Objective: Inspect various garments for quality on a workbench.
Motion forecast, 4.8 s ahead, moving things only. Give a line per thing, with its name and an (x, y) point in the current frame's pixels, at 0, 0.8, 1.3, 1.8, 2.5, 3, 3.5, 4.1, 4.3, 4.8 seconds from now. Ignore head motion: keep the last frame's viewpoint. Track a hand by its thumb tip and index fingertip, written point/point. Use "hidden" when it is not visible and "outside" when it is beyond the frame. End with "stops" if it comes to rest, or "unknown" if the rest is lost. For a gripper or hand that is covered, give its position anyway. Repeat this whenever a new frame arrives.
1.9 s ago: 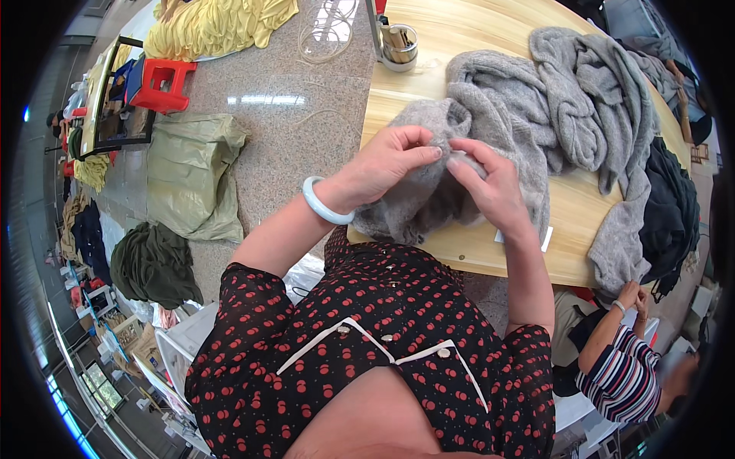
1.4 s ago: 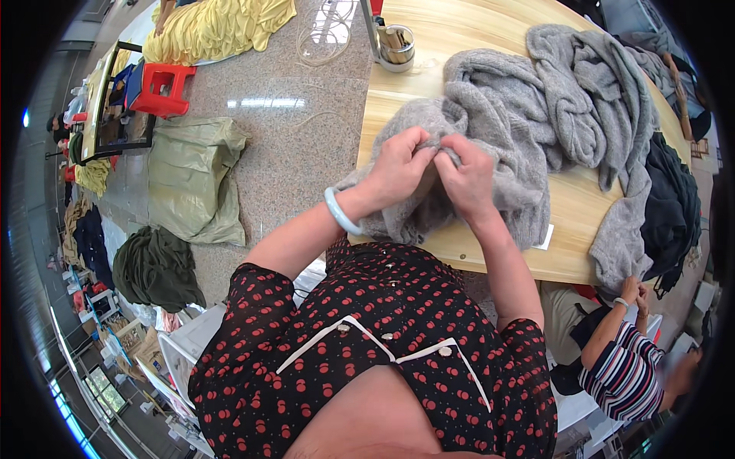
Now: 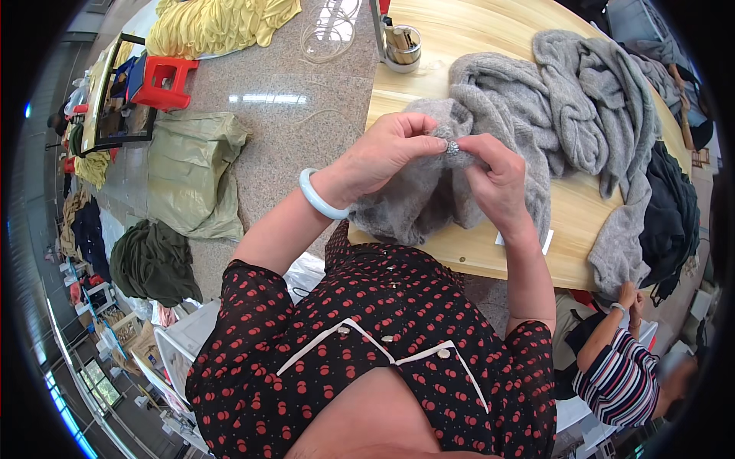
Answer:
grey fuzzy knit cardigan: (434, 178) (435, 178) (439, 176) (439, 177) (449, 180) (356, 211) (284, 9) hidden hidden hidden
grey fuzzy knit cardigan: (510, 90) (510, 90) (510, 90) (510, 90) (510, 90) (510, 90) (510, 90) (522, 97) (544, 114) (642, 271)
left hand: (444, 143)/(446, 140) (428, 156)/(438, 145) (431, 153)/(438, 145) (438, 146)/(443, 135) (424, 208)/(441, 210) (278, 292)/(295, 277) outside (352, 69)/(355, 77) (414, 96)/(416, 104) (482, 206)/(504, 165)
right hand: (474, 162)/(461, 142) (459, 157)/(445, 136) (462, 157)/(452, 139) (465, 157)/(462, 140) (369, 236)/(357, 227) (462, 216)/(465, 205) (471, 227)/(477, 222) (519, 116)/(523, 113) (553, 90)/(546, 86) (652, 71)/(652, 57)

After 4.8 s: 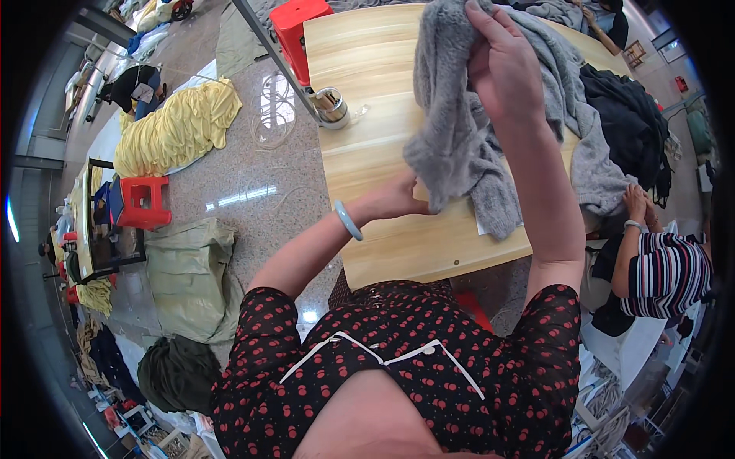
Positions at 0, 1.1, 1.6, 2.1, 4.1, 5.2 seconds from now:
grey fuzzy knit cardigan: (457, 120) (409, 119) (397, 143) (361, 128) (449, 178) (382, 190)
left hand: (438, 203)/(441, 161) (369, 145)/(387, 142) (367, 157)/(384, 160) (413, 208)/(422, 201) (349, 63)/(384, 67) (402, 201)/(398, 206)
right hand: (474, 8)/outside (405, 179)/(400, 153) (385, 266)/(376, 258) (420, 155)/(414, 147) (660, 153)/(663, 126) (445, 167)/(444, 150)

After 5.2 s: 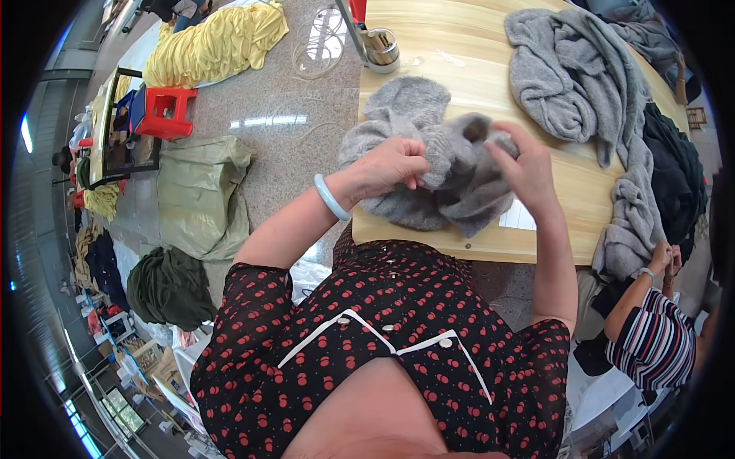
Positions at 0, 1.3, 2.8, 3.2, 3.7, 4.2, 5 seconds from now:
left hand: (435, 168)/(429, 172) (415, 153)/(418, 150) (438, 141)/(441, 132) (427, 151)/(428, 137) (423, 143)/(427, 137) (422, 135)/(426, 132) (433, 134)/(440, 126)
right hand: (491, 147)/(495, 129) (513, 154)/(503, 125) (461, 153)/(454, 138) (440, 149)/(436, 139) (450, 144)/(433, 121) (450, 136)/(441, 123) (455, 141)/(450, 128)

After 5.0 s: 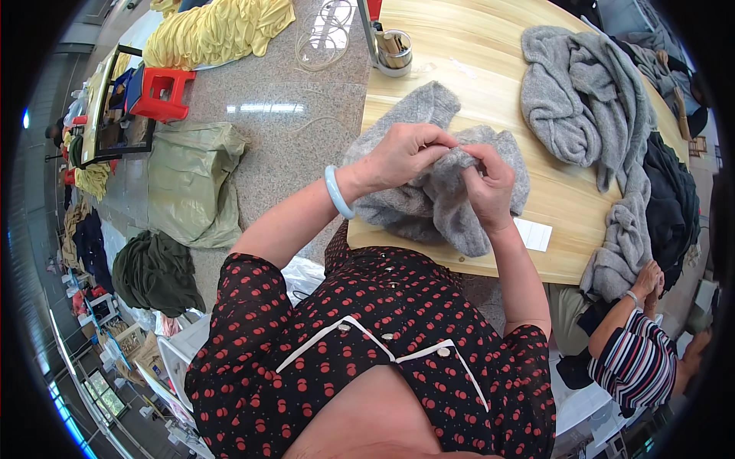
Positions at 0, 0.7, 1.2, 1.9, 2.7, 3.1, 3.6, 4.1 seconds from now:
left hand: (445, 154)/(452, 146) (434, 151)/(440, 143) (440, 144)/(446, 131) (451, 146)/(462, 139) (436, 129)/(438, 123) (460, 161)/(466, 164) (422, 175)/(422, 177) (426, 188)/(425, 189)
right hand: (465, 161)/(462, 148) (458, 155)/(452, 141) (467, 148)/(466, 134) (475, 157)/(468, 141) (486, 147)/(483, 138) (527, 143)/(520, 115) (527, 161)/(524, 146) (529, 166)/(525, 153)

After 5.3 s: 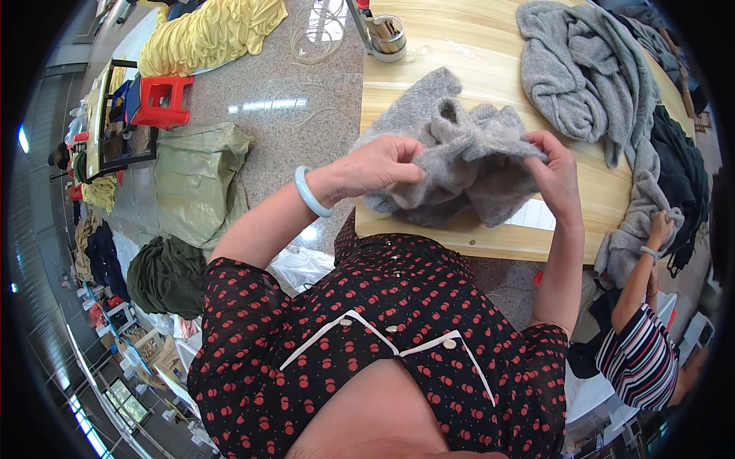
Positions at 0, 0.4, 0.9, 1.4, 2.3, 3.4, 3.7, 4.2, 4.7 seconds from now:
left hand: (423, 176)/(421, 176) (445, 143)/(451, 142) (440, 139)/(434, 134) (416, 129)/(429, 126) (452, 121)/(462, 115) (420, 138)/(430, 125) (426, 128)/(432, 119) (422, 122)/(425, 111) (411, 156)/(415, 155)
right hand: (526, 155)/(524, 141) (458, 152)/(456, 135) (455, 138)/(453, 133) (482, 160)/(488, 142) (483, 146)/(474, 126) (459, 135)/(443, 116) (454, 129)/(445, 109) (453, 128)/(447, 109) (469, 135)/(459, 114)

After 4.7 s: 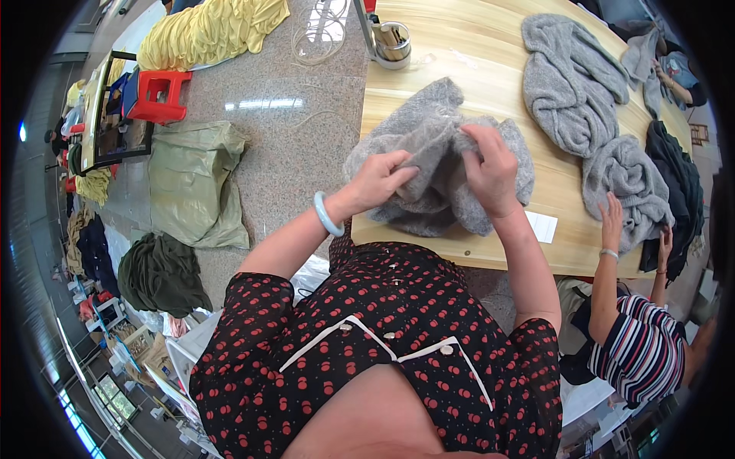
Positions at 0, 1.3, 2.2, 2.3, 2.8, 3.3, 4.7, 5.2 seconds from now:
grey fuzzy knit cardigan: (439, 163) (471, 162) (473, 179) (464, 177) (457, 173) (450, 173) (441, 169) (438, 168)
left hand: (413, 168)/(417, 166) (436, 154)/(438, 156) (410, 206)/(432, 190) (411, 212)/(435, 194) (440, 127)/(450, 125) (446, 137)/(451, 133) (438, 147)/(442, 141) (430, 135)/(432, 131)
right hand: (472, 150)/(465, 129) (447, 163)/(448, 148) (507, 168)/(506, 146) (514, 166)/(513, 146) (501, 173)/(499, 151) (471, 154)/(465, 135) (467, 148)/(458, 130) (458, 143)/(453, 123)

